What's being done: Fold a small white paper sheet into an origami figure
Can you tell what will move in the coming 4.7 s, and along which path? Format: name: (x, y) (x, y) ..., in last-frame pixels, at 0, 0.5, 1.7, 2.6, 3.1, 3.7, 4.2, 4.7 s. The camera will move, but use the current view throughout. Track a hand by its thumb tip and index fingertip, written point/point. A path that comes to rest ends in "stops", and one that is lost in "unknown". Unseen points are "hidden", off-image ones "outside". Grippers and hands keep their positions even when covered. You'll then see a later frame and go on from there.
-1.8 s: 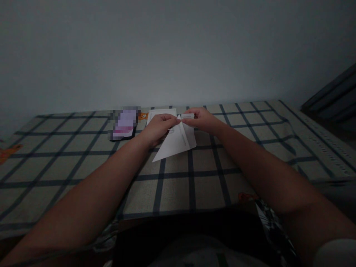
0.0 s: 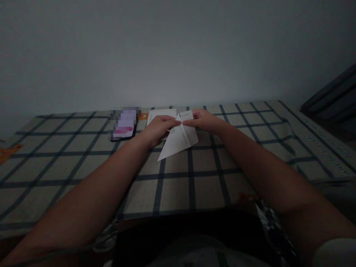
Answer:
narrow white paper strip: (190, 128) (190, 128) (189, 128) (189, 126) (189, 123) (189, 124) (189, 122) (189, 121)

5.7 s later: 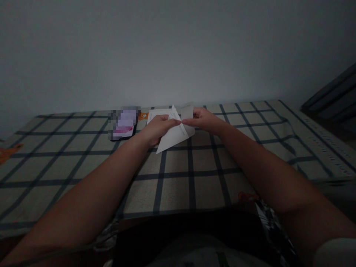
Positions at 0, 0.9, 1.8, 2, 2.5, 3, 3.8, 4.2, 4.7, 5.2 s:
white printed paper sheet: (174, 133) (174, 131) (173, 130) (173, 130) (173, 130) (172, 129) (171, 129) (172, 129) (171, 129) (169, 121)
narrow white paper strip: (188, 117) (189, 115) (189, 113) (188, 113) (189, 112) (184, 111) (184, 108) (184, 109) (183, 106) (186, 102)
left hand: (182, 123)/(181, 124) (182, 123)/(182, 123) (182, 124)/(182, 122) (181, 124)/(181, 122) (182, 124)/(181, 123) (182, 126)/(181, 121) (182, 125)/(181, 120) (183, 127)/(183, 118) (182, 124)/(180, 118) (170, 108)/(176, 113)
right hand: (181, 123)/(179, 120) (182, 123)/(181, 121) (182, 122)/(181, 120) (183, 125)/(181, 123) (182, 124)/(181, 122) (182, 126)/(181, 124) (183, 126)/(182, 124) (183, 127)/(182, 125) (183, 126)/(184, 126) (183, 120)/(184, 120)

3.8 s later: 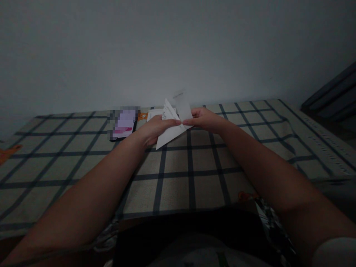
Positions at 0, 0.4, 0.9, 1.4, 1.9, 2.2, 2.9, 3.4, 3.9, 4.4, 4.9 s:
white printed paper sheet: (171, 128) (171, 129) (170, 129) (169, 121) (167, 106) stops
narrow white paper strip: (183, 108) (183, 108) (182, 106) (186, 101) (188, 97) (185, 98) (187, 99) (192, 115) (189, 98) (187, 99) (192, 107)
left hand: (182, 124)/(181, 119) (183, 127)/(182, 118) (182, 124)/(180, 118) (169, 107)/(176, 113) (181, 115)/(179, 115) (179, 114)/(174, 116) (178, 115)/(174, 119) (178, 114)/(174, 117) (179, 117)/(177, 122) (179, 116)/(175, 120) (179, 115)/(177, 119)
right hand: (182, 125)/(181, 123) (183, 127)/(181, 125) (182, 126)/(184, 125) (182, 120)/(184, 120) (181, 114)/(182, 114) (180, 116)/(181, 115) (179, 117)/(182, 116) (178, 117)/(183, 117) (180, 117)/(182, 117) (180, 118)/(183, 117) (181, 116)/(186, 118)

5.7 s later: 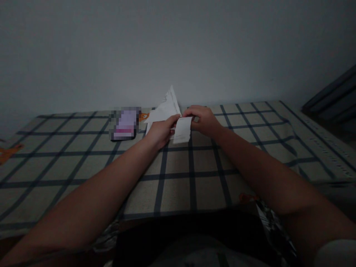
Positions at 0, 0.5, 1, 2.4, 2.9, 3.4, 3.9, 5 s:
white printed paper sheet: (166, 109) (165, 109) hidden (173, 112) (178, 116) (181, 110) (174, 110) (181, 115)
narrow white paper strip: (183, 129) (191, 105) (198, 112) hidden hidden hidden hidden hidden
right hand: (184, 122)/(183, 120) (194, 114)/(198, 121) (202, 117)/(204, 118) (184, 117)/(188, 118) (187, 108)/(189, 112) (193, 105)/(194, 96) (187, 123)/(184, 107) (186, 112)/(187, 110)

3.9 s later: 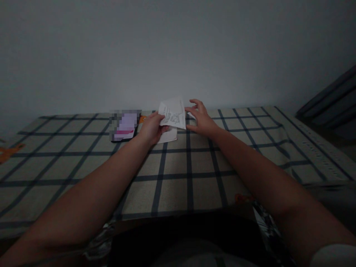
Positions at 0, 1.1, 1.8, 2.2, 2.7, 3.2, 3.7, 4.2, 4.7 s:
white printed paper sheet: (173, 113) (180, 118) (175, 117) (176, 118) (176, 118) (176, 118) (178, 117) stops
left hand: (166, 118)/(168, 112) (172, 112)/(176, 112) (179, 119)/(178, 118) (178, 120)/(178, 119) (179, 121)/(177, 121) (179, 121)/(177, 121) (180, 119)/(178, 123) (179, 117)/(176, 122) (176, 116)/(174, 120)
right hand: (186, 125)/(182, 111) (184, 115)/(185, 113) (181, 112)/(181, 109) (181, 114)/(182, 115) (182, 115)/(183, 117) (182, 115)/(182, 117) (186, 111)/(186, 114) stops

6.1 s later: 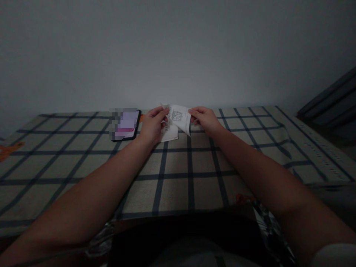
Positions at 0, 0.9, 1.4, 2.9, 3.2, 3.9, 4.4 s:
white printed paper sheet: (177, 117) (176, 120) (179, 115) (181, 117) (182, 113) (186, 110) (189, 107)
left hand: (171, 109)/(168, 110) (163, 105)/(160, 111) (181, 116)/(177, 127) (182, 119)/(178, 126) (182, 118)/(181, 128) (182, 119)/(181, 127) (183, 122)/(182, 125)
right hand: (188, 110)/(188, 114) (187, 112)/(188, 116) (189, 109)/(189, 114) (184, 117)/(191, 125) (187, 113)/(193, 122) (190, 108)/(196, 118) (194, 107)/(198, 116)

